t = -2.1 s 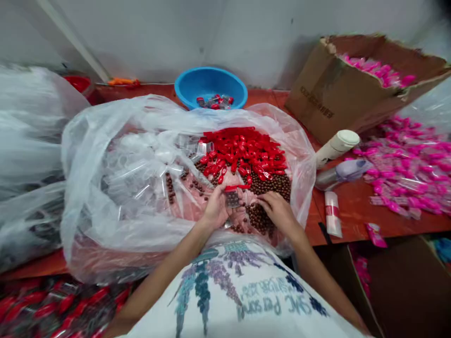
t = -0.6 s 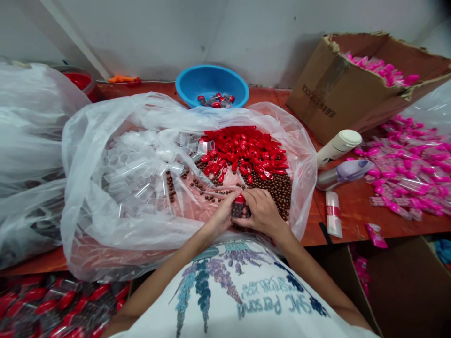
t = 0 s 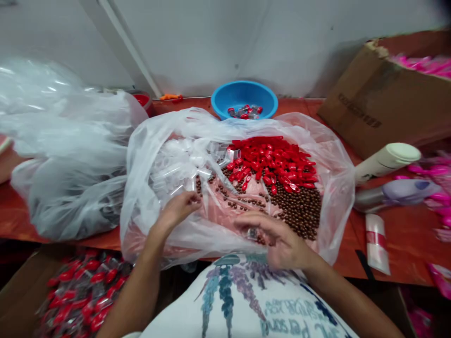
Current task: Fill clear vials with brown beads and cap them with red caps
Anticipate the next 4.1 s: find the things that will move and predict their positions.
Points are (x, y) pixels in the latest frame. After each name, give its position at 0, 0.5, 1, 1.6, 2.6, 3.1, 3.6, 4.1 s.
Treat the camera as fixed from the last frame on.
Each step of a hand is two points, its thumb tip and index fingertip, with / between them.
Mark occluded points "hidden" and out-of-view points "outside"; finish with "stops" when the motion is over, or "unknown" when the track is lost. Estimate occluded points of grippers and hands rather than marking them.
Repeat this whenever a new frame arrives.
clear vial with brown beads: hidden hidden (258, 192) (284, 196) (288, 202) (301, 198) (284, 195) (244, 189)
left hand: (202, 204)/(204, 202) (209, 200)/(208, 198) (265, 198)/(264, 190) (290, 200)/(288, 195) (287, 206)/(290, 200) (301, 203)/(302, 195) (284, 201)/(285, 190) (244, 196)/(246, 182)

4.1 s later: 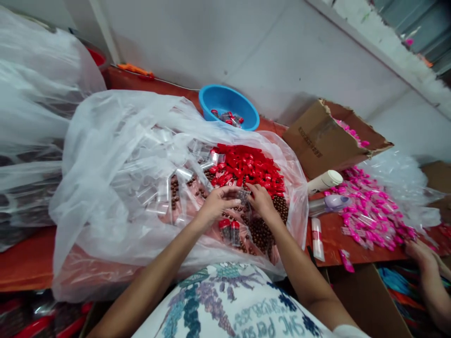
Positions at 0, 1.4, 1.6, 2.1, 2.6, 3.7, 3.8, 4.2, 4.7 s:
clear vial with brown beads: (242, 195) (248, 209) (246, 208) (246, 211) (247, 213) (252, 215) stops
left hand: (243, 202)/(242, 189) (252, 215)/(246, 203) (250, 213)/(245, 202) (250, 215)/(248, 203) (252, 217)/(250, 206) (257, 222)/(257, 207) (256, 222)/(255, 208) (256, 224)/(254, 209) (256, 225)/(251, 209)
right hand: (248, 193)/(246, 184) (273, 204)/(266, 198) (272, 202)/(264, 202) (266, 209)/(262, 201) (264, 211)/(260, 201) (265, 218)/(260, 203) (265, 218)/(261, 205) (262, 215)/(258, 203) (261, 218)/(258, 205)

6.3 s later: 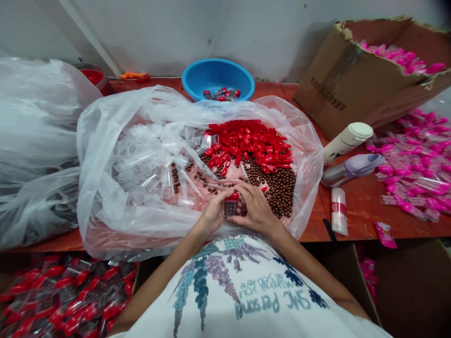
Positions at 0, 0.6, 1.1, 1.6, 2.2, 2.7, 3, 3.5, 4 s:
clear vial with brown beads: (233, 207) (231, 210) (232, 215) (223, 214) stops
red cap: (233, 196) (232, 198) (231, 203) (222, 204) (222, 204) (222, 204) (222, 204) (222, 204) hidden
clear vial with brown beads: hidden hidden hidden hidden (245, 160) (258, 175) (266, 184) (269, 178) (245, 178)
red cap: (264, 190) (264, 190) (264, 190) (264, 190) (264, 190) (264, 190) (264, 190) (278, 195) (267, 181)
right hand: (232, 217)/(236, 188) (230, 220)/(232, 190) (229, 224)/(229, 197) (233, 214)/(230, 198) (263, 204)/(253, 194) (265, 204)/(254, 195) (267, 205)/(258, 197) (283, 196)/(283, 188) (281, 183)/(283, 181)

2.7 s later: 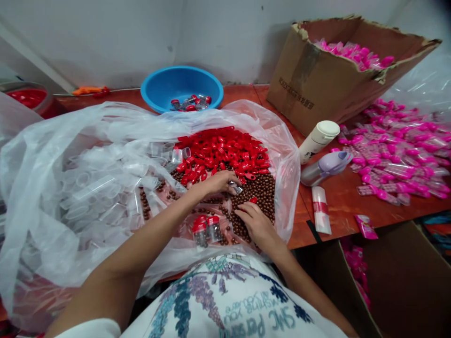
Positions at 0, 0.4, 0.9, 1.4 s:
clear vial with brown beads: (235, 188) (244, 196) (246, 191) (216, 198)
red cap: (253, 201) (253, 201) (261, 204) (248, 191)
left hand: (237, 195)/(242, 189) (243, 202)/(250, 195) (247, 198)/(247, 189) (222, 206)/(223, 195)
right hand: (245, 219)/(233, 211) (247, 220)/(236, 214) (260, 210)/(260, 201) (255, 198)/(258, 194)

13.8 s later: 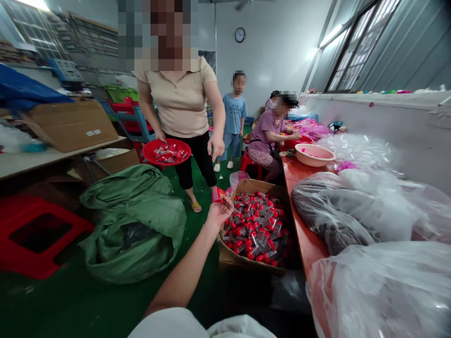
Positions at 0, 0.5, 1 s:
red-labelled vial: (221, 196) (226, 198) (302, 220)
left hand: (225, 199)/(226, 194) (236, 202)/(234, 199) (293, 220)/(298, 219)

